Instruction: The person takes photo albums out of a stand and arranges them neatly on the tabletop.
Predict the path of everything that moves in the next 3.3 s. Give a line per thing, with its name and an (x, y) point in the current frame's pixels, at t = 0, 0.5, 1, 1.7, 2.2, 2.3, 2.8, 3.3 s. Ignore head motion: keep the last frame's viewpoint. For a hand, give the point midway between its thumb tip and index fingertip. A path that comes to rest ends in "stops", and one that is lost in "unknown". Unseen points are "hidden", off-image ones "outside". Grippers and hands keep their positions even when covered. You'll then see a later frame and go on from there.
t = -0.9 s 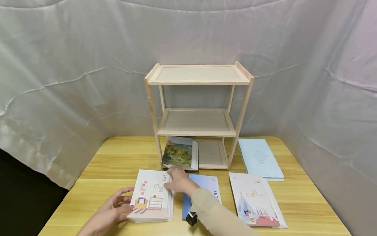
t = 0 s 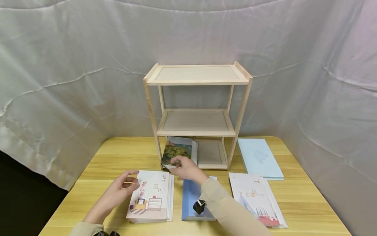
left hand: (141, 178) (151, 171) (159, 168) (163, 164) (164, 165) stops
right hand: (171, 166) (180, 155) (190, 145) (194, 142) stops

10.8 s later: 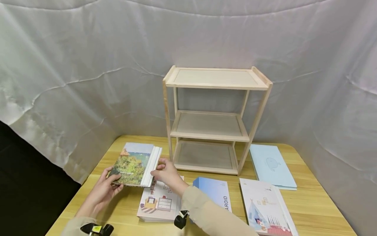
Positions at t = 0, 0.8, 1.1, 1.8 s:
photo album with green landscape painting cover: (135, 165) (139, 153) (141, 151) (141, 148)
left hand: (120, 171) (128, 158) (129, 155) (129, 151)
right hand: (156, 166) (155, 164) (156, 158) (157, 149)

